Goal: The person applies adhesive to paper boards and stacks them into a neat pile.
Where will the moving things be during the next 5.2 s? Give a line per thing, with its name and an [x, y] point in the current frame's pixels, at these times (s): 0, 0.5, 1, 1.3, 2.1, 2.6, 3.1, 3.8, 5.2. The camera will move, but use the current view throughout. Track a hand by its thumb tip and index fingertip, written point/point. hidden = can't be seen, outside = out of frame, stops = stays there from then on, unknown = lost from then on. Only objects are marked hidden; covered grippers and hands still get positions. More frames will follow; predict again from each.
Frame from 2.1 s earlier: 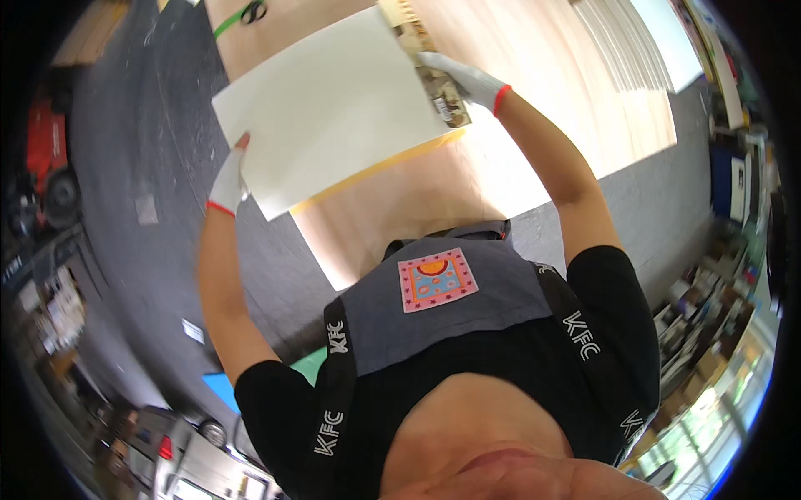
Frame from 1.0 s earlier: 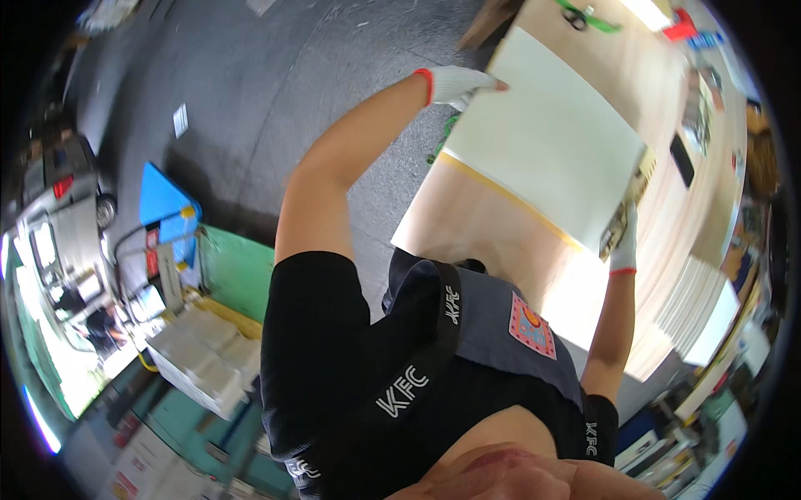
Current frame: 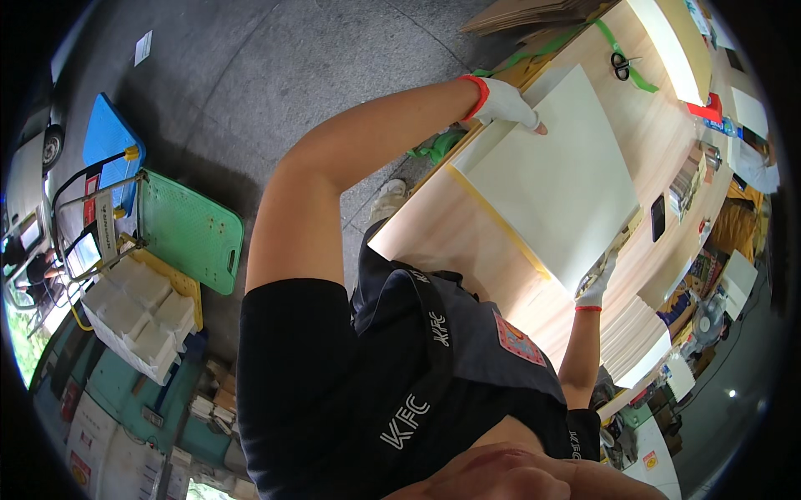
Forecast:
stack of white paper boards with printed flaps: [559, 181] [557, 177] [550, 179] [539, 163] [544, 169] [552, 169] [550, 165] [548, 167] [548, 154]
left hand: [546, 137]/[519, 119] [533, 132]/[518, 119] [463, 61]/[448, 63] [428, 30]/[419, 35] [435, 24]/[425, 35] [463, 37]/[449, 55] [456, 36]/[448, 61] [495, 48]/[483, 56] [639, 309]/[630, 295]
right hand: [616, 253]/[601, 236] [613, 249]/[597, 232] [596, 247]/[570, 220] [594, 245]/[564, 216] [608, 252]/[583, 224] [591, 244]/[575, 224] [592, 242]/[579, 222] [606, 212]/[592, 198] [643, 373]/[642, 370]

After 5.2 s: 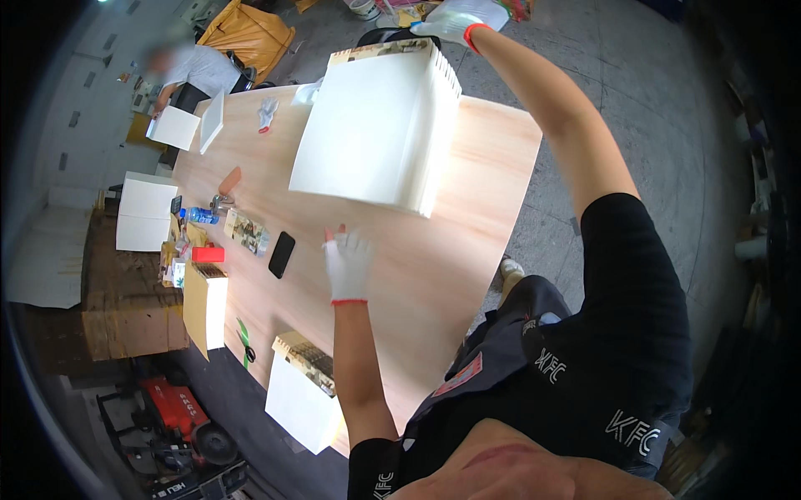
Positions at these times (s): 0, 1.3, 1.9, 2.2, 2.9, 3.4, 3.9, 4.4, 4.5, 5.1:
stack of white paper boards with printed flaps: [369, 122] [409, 194] [454, 329] [437, 377] [417, 380] [356, 395] [376, 406] [390, 398] [392, 396] [403, 383]
left hand: [325, 233]/[342, 225] [363, 257]/[360, 257] [481, 393]/[487, 371] [452, 439]/[451, 410] [408, 442]/[388, 439] [377, 463]/[346, 453] [376, 463]/[348, 438] [332, 453]/[352, 438] [330, 455]/[348, 439] [388, 445]/[367, 429]
right hand: [407, 33]/[418, 23] [503, 132]/[497, 134] [512, 377]/[507, 367] [494, 420]/[477, 411] [394, 312]/[387, 295] [382, 325]/[341, 278] [424, 324]/[374, 300] [395, 264]/[396, 295] [397, 258]/[395, 285] [442, 309]/[411, 295]

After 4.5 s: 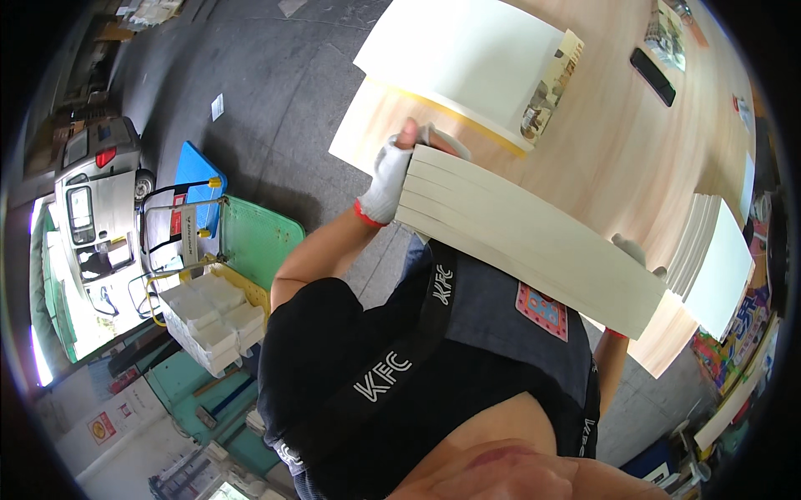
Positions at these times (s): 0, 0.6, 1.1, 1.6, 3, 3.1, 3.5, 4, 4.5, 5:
stack of white paper boards with printed flaps: [532, 236] [531, 233] [529, 240] [546, 207] [484, 50] stops
left hand: [414, 126]/[450, 155] [427, 202]/[442, 161] [436, 204]/[445, 162] [438, 202]/[441, 144] outside/[407, 9] outside/[407, 9] outside/[404, 4] outside/[411, 7] outside/[402, 10] outside/[391, 5]
right hand: [658, 270]/[628, 241] [594, 283]/[614, 252] [594, 290]/[610, 263] [605, 279]/[613, 257] [595, 88]/[584, 93] [592, 86]/[582, 88] [584, 86]/[579, 90] [597, 89]/[586, 88] [588, 84]/[578, 81] [570, 75]/[567, 71]

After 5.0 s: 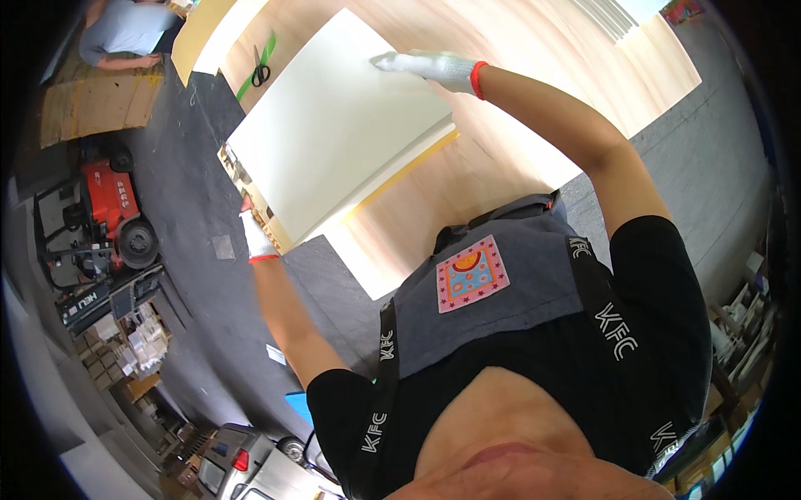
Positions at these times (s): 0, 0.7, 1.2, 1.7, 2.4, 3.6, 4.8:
stack of white paper boards with printed flaps: [632, 12] [632, 12] [632, 12] [632, 12] [632, 12] [632, 12] outside
left hand: [244, 198]/[262, 186] [235, 203]/[252, 192] [238, 199]/[253, 192] [237, 199]/[253, 193] [242, 189]/[253, 188] [510, 12]/[509, 15] outside
right hand: [378, 67]/[376, 63] [381, 64]/[388, 74] [377, 68]/[388, 80] [373, 74]/[387, 80] [360, 61]/[370, 55] unknown

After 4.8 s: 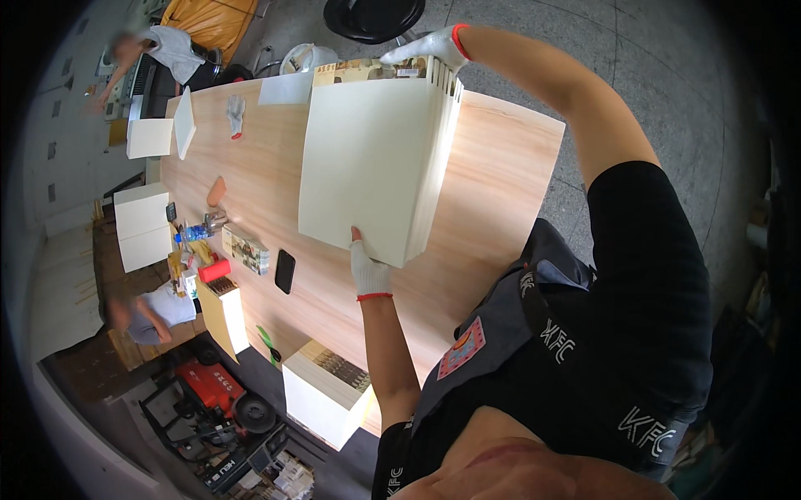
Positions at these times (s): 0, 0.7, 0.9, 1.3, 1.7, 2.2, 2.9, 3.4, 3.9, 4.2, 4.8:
stack of white paper boards with printed flaps: [376, 156] [397, 179] [393, 180] [411, 286] [392, 354] [432, 381] [424, 392] [432, 380] [420, 391] [435, 380] [435, 376]
left hand: [351, 228]/[362, 218] [339, 238]/[350, 229] [343, 243]/[352, 233] [388, 339]/[387, 320] [413, 418]/[396, 409] [391, 432]/[389, 422] [385, 429]/[390, 424] [389, 431]/[393, 418] [393, 428]/[394, 414] [405, 428]/[401, 415] [414, 422]/[404, 405]
right hand: [384, 64]/[396, 72] [449, 132]/[449, 130] [437, 127]/[439, 132] [453, 226]/[451, 212] [454, 300]/[430, 277] [463, 332]/[422, 311] [361, 365]/[379, 364] [400, 302]/[400, 306] [397, 358]/[364, 337] [449, 291]/[414, 276] [438, 310]/[415, 297]

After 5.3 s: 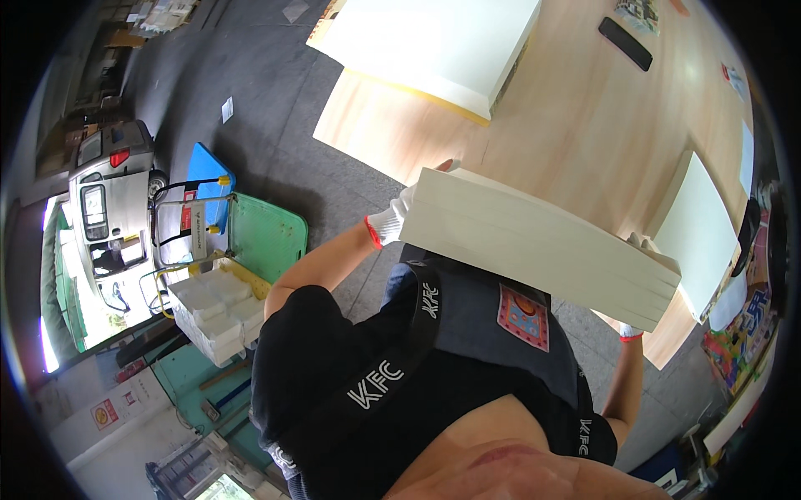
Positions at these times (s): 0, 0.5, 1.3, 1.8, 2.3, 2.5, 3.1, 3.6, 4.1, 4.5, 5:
stack of white paper boards with printed flaps: [544, 244] [538, 241] [540, 223] [561, 196] [465, 35] [452, 8] [455, 32] [456, 27] [451, 25] [452, 18] [444, 42]
left hand: [447, 199]/[450, 163] [443, 197]/[443, 156] [437, 195]/[447, 159] [465, 204]/[462, 138] outside outside outside outside outside outside outside
right hand: [623, 267]/[634, 240] [610, 269]/[628, 240] [605, 274]/[623, 243] [608, 277]/[614, 241] [648, 84]/[630, 74] [610, 20]/[595, 19] [594, 37]/[583, 44] [573, 30]/[555, 37] [577, 43]/[577, 52] [582, 35]/[572, 46] [577, 14]/[574, 9]

